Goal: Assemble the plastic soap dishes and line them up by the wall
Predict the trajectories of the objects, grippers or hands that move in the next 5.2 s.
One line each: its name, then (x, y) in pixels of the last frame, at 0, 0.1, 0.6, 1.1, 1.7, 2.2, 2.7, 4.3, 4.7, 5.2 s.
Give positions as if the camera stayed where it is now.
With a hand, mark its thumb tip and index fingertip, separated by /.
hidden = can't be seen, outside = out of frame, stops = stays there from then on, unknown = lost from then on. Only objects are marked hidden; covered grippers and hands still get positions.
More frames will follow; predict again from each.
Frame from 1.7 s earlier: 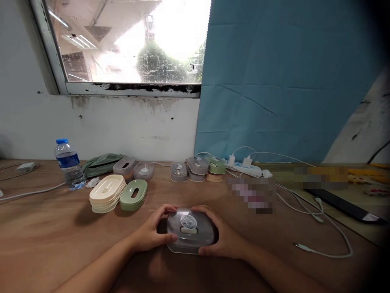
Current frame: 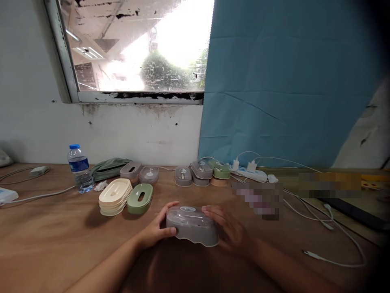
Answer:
clear plastic lid: (190, 216) (190, 208) (181, 164) (183, 167) stops
gray soap dish: (191, 225) (191, 217) (181, 169) (183, 171) stops
green soap dish: (140, 198) (140, 198) (140, 198) (140, 198) (140, 198) (139, 194) (153, 195) (209, 218) (208, 221) (194, 233)
cream soap dish tray: (115, 191) (115, 191) (115, 191) (115, 191) (115, 191) (115, 191) (115, 191) hidden (192, 242) (192, 252)
left hand: (174, 229)/(178, 203) (168, 215)/(173, 197) (163, 203)/(162, 202) (165, 206)/(164, 205) (165, 211)/(167, 211) (152, 203)/(154, 197) (155, 202)/(155, 193) unknown
right hand: (212, 232)/(202, 214) (210, 222)/(200, 204) (184, 169)/(176, 168) (184, 177)/(178, 172) (183, 180)/(177, 171) (173, 221)/(164, 214) (218, 235)/(207, 228) (221, 240)/(224, 226) (220, 244)/(224, 230) (210, 256)/(204, 226)

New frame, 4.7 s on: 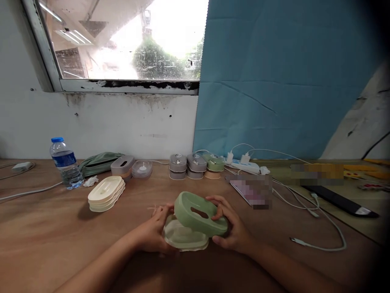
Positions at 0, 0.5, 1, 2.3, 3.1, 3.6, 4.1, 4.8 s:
green soap dish: (200, 215) (186, 227) (188, 228) (191, 225) (190, 226) (188, 222) stops
cream soap dish tray: (184, 235) (184, 246) (188, 248) hidden hidden hidden hidden hidden
clear plastic lid: (142, 168) (142, 168) (142, 168) (145, 167) (144, 163) (154, 183) (181, 208) (198, 207)
left hand: (175, 256)/(176, 209) (162, 248)/(167, 201) (172, 251)/(180, 214) (142, 175)/(147, 168) (148, 179)/(153, 176) (162, 206)/(168, 205) (187, 259)/(190, 250) (176, 229)/(173, 220)
right hand: (212, 237)/(216, 222) (202, 248)/(196, 219) (207, 257)/(192, 219) (214, 250)/(199, 208) (214, 249)/(199, 208) (210, 242)/(198, 207) (203, 259)/(186, 220) (205, 233)/(207, 196)

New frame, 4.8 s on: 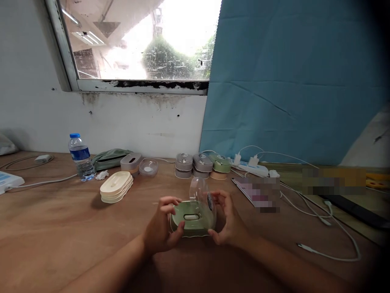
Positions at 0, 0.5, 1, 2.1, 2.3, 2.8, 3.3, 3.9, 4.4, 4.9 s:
green soap dish: (191, 219) (192, 217) (192, 218) (190, 212) (185, 214) (167, 186) (166, 170) (167, 167) stops
clear plastic lid: (203, 203) (195, 209) (192, 209) (191, 204) (186, 206) (168, 179) (167, 165) stops
clear plastic lid: (148, 167) (148, 167) (148, 167) (148, 167) (150, 166) (149, 166) (148, 167) (146, 173) (143, 180) (143, 180)
clear plastic lid: hidden hidden hidden hidden (149, 169) (148, 169) (148, 170) (146, 177) (144, 183) (144, 183)
left hand: (181, 223)/(179, 214) (182, 216)/(176, 198) (181, 214)/(176, 202) (157, 182)/(162, 175) (152, 176)/(156, 169) (152, 174)/(154, 171) (151, 174)/(154, 171) (149, 184)/(152, 180) (135, 181)/(133, 174) (122, 182)/(107, 177)
right hand: (208, 229)/(212, 194) (210, 231)/(202, 197) (209, 226)/(201, 201) (203, 234)/(201, 203) (204, 235)/(194, 207) (170, 200)/(166, 187) (163, 183)/(164, 167) (166, 191)/(162, 174) (211, 225)/(197, 215) (216, 210)/(211, 214)

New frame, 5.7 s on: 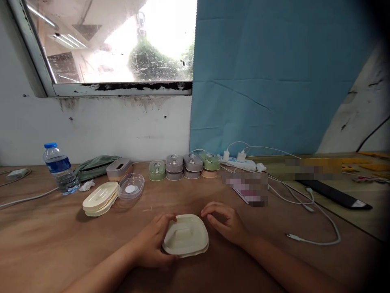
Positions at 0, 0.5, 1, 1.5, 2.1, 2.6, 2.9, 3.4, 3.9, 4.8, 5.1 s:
cream soap dish tray: (185, 235) (183, 233) (182, 231) (182, 229) (182, 246) hidden hidden hidden hidden hidden hidden
gray soap dish: (119, 167) (121, 166) (120, 166) (167, 181) (181, 226) stops
clear plastic lid: (131, 187) (131, 187) (131, 187) (131, 187) (131, 187) (132, 184) (133, 185) (132, 185) (133, 176) (182, 208) (199, 227)
left hand: (175, 263)/(178, 222) (122, 169)/(118, 160) (121, 172)/(120, 170) (155, 204)/(155, 198) (163, 247)/(173, 240) (137, 198)/(143, 191) (127, 195)/(133, 187) (130, 194)/(128, 186) (131, 191)/(126, 193) (174, 243)/(157, 237) (183, 259)/(177, 271)
right hand: (208, 216)/(202, 217) (205, 254)/(188, 216) (204, 251)/(190, 215) (206, 238)/(203, 205) (203, 245)/(191, 209) (203, 249)/(191, 212) (204, 250)/(192, 211) (205, 251)/(192, 211) (204, 249)/(191, 208) (200, 251)/(196, 203) (200, 266)/(193, 209)

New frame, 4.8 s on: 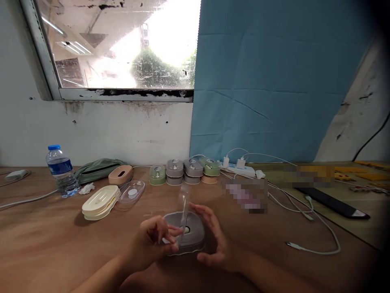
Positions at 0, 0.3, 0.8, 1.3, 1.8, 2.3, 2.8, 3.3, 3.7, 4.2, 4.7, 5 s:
gray soap dish: (183, 232) (183, 232) (183, 232) (182, 233) (184, 235) (184, 235) (180, 222) (173, 217) (167, 210) (153, 175) (159, 168) (159, 168)
clear plastic lid: (183, 213) (200, 233) (186, 220) (184, 225) (185, 227) (185, 226) (181, 215) (174, 209) (166, 203) (152, 170) (158, 163) (159, 164)
left hand: (176, 249)/(159, 242) (185, 266)/(178, 279) (163, 234)/(163, 210) (166, 256)/(166, 211) (168, 258)/(165, 212) (168, 259)/(172, 221) (159, 212)/(154, 207) (177, 239)/(168, 205) (169, 224)/(163, 197) (160, 183)/(149, 170) (162, 173)/(155, 163) (163, 174)/(155, 163)
right hand: (202, 258)/(197, 208) (202, 273)/(194, 215) (203, 246)/(197, 213) (197, 254)/(186, 217) (197, 255)/(186, 217) (202, 257)/(188, 212) (201, 239)/(194, 203) (196, 255)/(181, 223) (199, 239)/(187, 222) (200, 238)/(195, 237) (201, 240)/(197, 240) (201, 240)/(197, 240)

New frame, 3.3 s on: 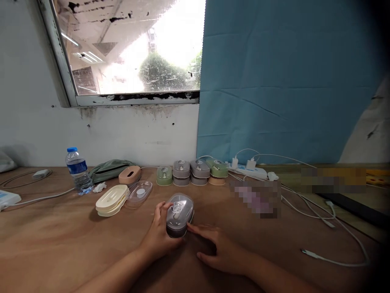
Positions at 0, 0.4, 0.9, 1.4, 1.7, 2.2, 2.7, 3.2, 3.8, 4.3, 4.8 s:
gray soap dish: (179, 216) (173, 209) (159, 176) (166, 169) stops
clear plastic lid: (180, 209) (173, 203) (158, 171) (165, 164) stops
peach soap dish: (130, 175) (130, 175) (130, 175) (130, 175) (130, 175) (130, 175) (130, 175) (132, 174) (167, 187) (192, 231) (192, 231)
left hand: (183, 238)/(174, 205) (175, 224)/(170, 197) (167, 183)/(156, 171) (169, 174)/(162, 164) (170, 175)/(162, 164) (171, 178)/(164, 164) (160, 169)/(146, 161) (133, 180)/(135, 173) (161, 205)/(162, 197) (151, 206)/(153, 198) (119, 198)/(105, 192)
right hand: (201, 255)/(186, 223) (205, 240)/(193, 223) (206, 239)/(201, 238) (207, 241)/(203, 241) (207, 241)/(203, 241) (207, 240)/(203, 240) (207, 240)/(204, 240) (207, 239)/(203, 240) (216, 221)/(216, 218) (212, 256)/(196, 231) (209, 252)/(195, 221)

